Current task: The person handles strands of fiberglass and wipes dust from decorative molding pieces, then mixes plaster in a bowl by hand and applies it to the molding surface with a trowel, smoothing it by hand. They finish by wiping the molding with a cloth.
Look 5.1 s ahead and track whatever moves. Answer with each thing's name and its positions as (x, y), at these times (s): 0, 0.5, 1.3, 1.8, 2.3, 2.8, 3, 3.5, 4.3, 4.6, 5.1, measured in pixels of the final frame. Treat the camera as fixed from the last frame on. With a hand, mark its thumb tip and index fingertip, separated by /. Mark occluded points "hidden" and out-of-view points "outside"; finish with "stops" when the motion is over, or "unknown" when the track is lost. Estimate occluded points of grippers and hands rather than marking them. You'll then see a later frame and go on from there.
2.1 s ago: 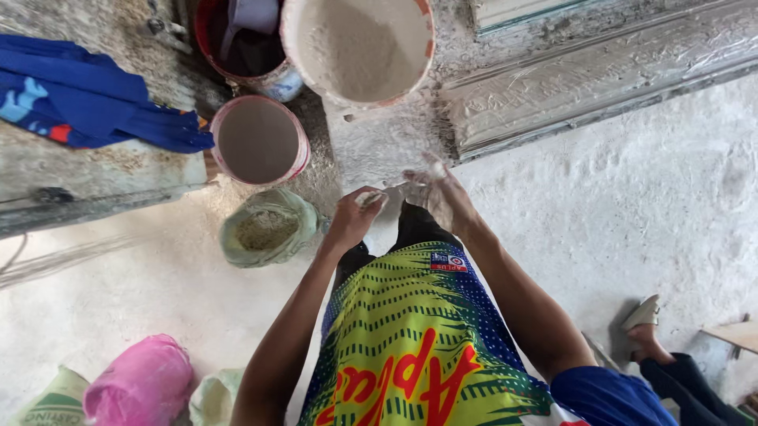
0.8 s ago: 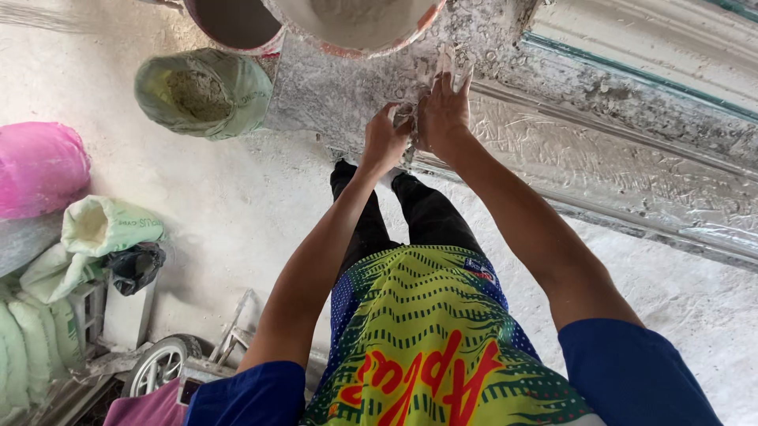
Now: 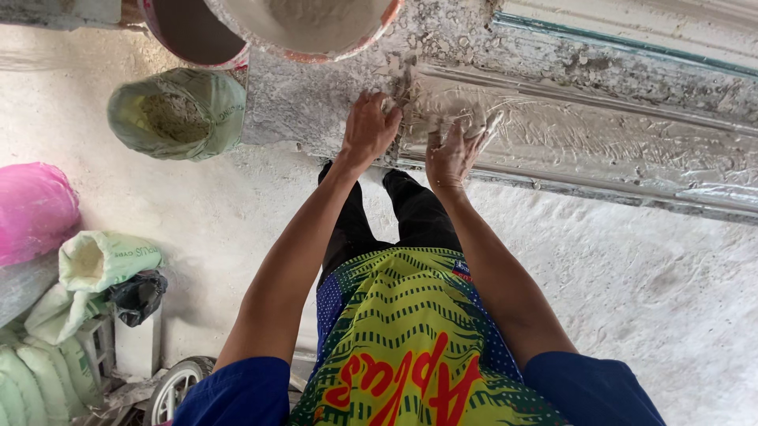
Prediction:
left hand: (403, 105)/(390, 87) (406, 114)/(389, 89) (415, 103)/(374, 85) (357, 107)/(331, 94) (355, 204)/(327, 195) (501, 262)/(476, 258) (546, 289)/(523, 287) (718, 296)/(693, 289) outside outside (748, 312)/(714, 315)
right hand: (438, 114)/(459, 106) (399, 153)/(416, 117) (398, 127)/(422, 89) (447, 113)/(471, 85) (434, 138)/(452, 88) (625, 145)/(641, 106) (697, 158)/(713, 121) outside outside outside outside

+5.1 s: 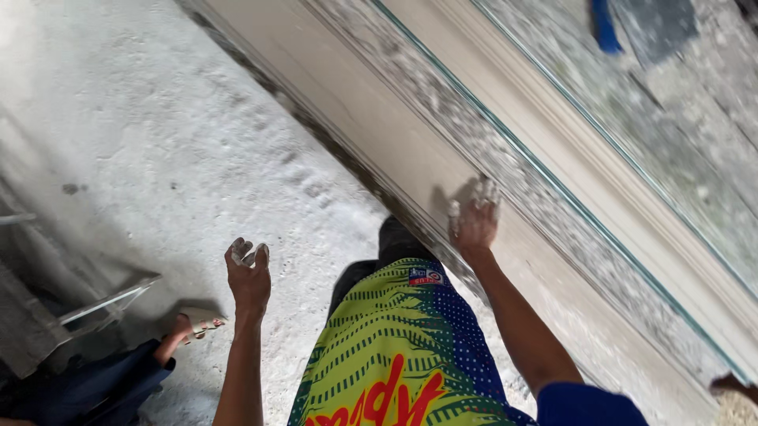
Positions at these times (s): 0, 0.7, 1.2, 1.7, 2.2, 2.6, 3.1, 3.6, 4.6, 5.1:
left hand: (264, 249)/(241, 240) (78, 148)/(63, 148) outside outside outside outside outside outside outside outside
right hand: (452, 206)/(478, 187) outside outside outside outside outside outside outside outside outside

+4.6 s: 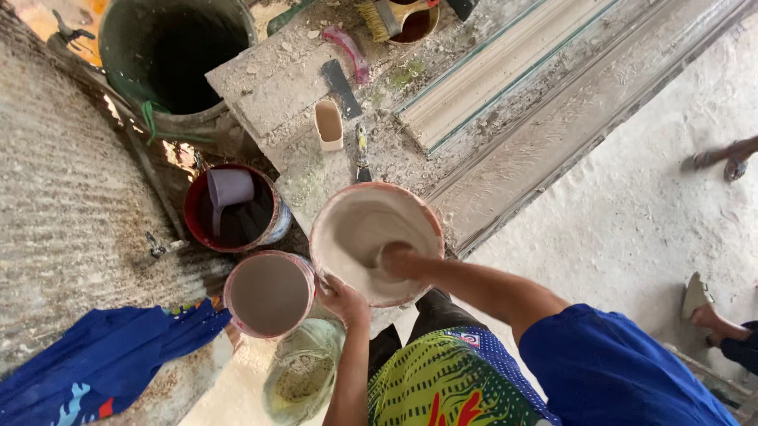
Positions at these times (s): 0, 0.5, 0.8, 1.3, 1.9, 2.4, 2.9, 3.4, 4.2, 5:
orange plastic plaster bucket: (377, 244) (388, 236) (390, 230) (397, 224) (390, 198) (389, 195) (384, 191) (384, 195) (385, 198) (384, 204)
left hand: (327, 270)/(316, 268) (334, 260)/(322, 259) (336, 256)/(327, 252) (347, 254)/(338, 249) (355, 245)/(345, 244) (352, 239)/(344, 239) (331, 222)/(326, 214) (328, 222)/(324, 215) (335, 216)/(323, 211) (339, 222)/(328, 236)
right hand: (357, 254)/(361, 248) (366, 247)/(369, 241) (359, 249)/(361, 242) (377, 243)/(380, 236) (368, 215)/(372, 207) (366, 220)/(367, 212) (356, 205)/(355, 197) (390, 209)/(388, 200) (374, 224)/(372, 219) (376, 183)/(385, 189)

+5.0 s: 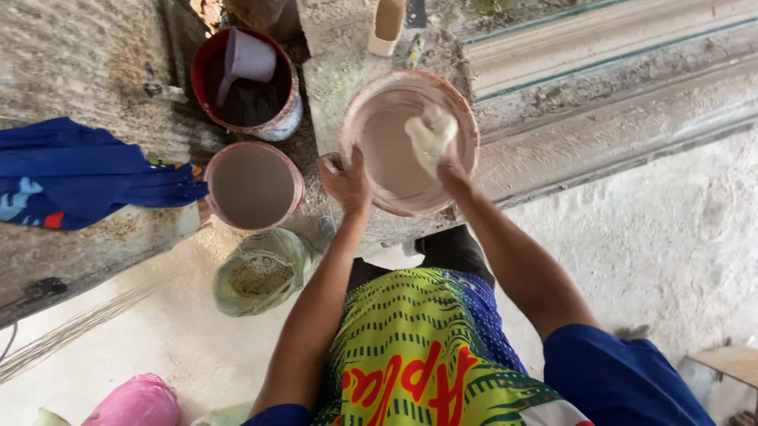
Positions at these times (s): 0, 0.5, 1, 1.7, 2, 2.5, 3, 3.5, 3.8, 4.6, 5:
orange plastic plaster bucket: (409, 143) (391, 141) (387, 162) (444, 145) (529, 117) (713, 55) outside outside outside outside outside
left hand: (358, 141)/(340, 151) (344, 163)/(334, 162) (374, 186)/(366, 180) (444, 174)/(443, 176) (535, 144)/(542, 148) (749, 76)/outside outside outside outside outside outside
right hand: (412, 116)/(418, 126) (444, 123)/(451, 121) (412, 140)/(419, 137) (459, 121)/(465, 121) (538, 95)/(540, 94) (706, 44)/(708, 45) outside outside outside outside outside

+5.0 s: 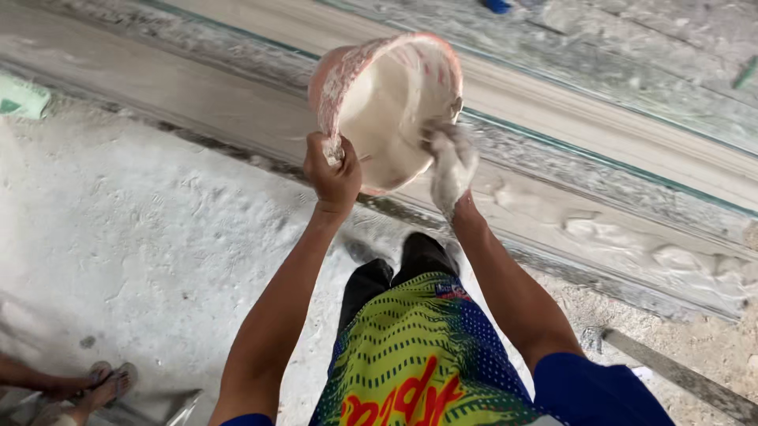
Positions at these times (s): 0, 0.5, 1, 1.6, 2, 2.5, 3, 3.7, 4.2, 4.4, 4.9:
orange plastic plaster bucket: (386, 110) (236, 39) outside outside outside outside outside outside outside outside outside
left hand: (344, 134)/(336, 139) (217, 77)/(194, 65) outside outside outside outside outside outside outside outside outside
right hand: (431, 125)/(432, 115) (218, 73)/(216, 60) (47, 12)/(34, 12) outside outside outside outside outside outside outside outside

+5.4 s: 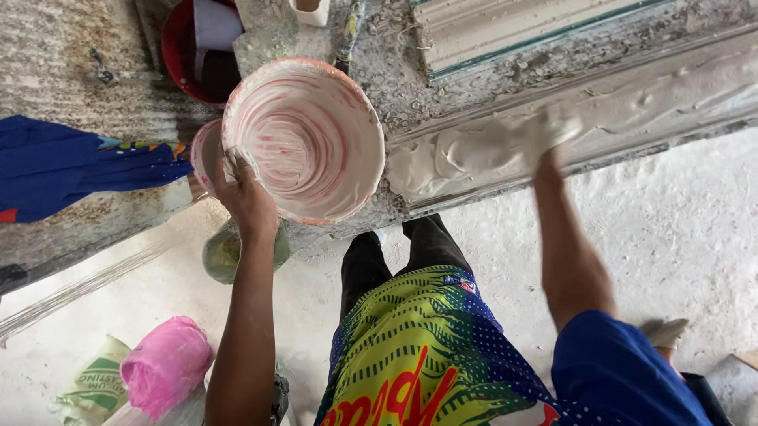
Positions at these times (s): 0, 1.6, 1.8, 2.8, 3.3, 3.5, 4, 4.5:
orange plastic plaster bucket: (302, 140) (286, 140) (294, 142) (313, 141) (315, 146) (316, 149) (321, 139) (326, 144)
left hand: (241, 157)/(227, 141) (226, 169)/(215, 154) (226, 167)/(223, 148) (252, 161)/(252, 147) (265, 157)/(262, 142) (273, 160)/(270, 140) (295, 141)/(285, 117) (310, 136)/(299, 111)
right hand: (545, 102)/(551, 103) (411, 141)/(418, 133) (464, 99)/(463, 105) (266, 142)/(264, 121) (292, 149)/(277, 132) (310, 146)/(294, 129) (318, 158)/(298, 161) (345, 115)/(354, 120)

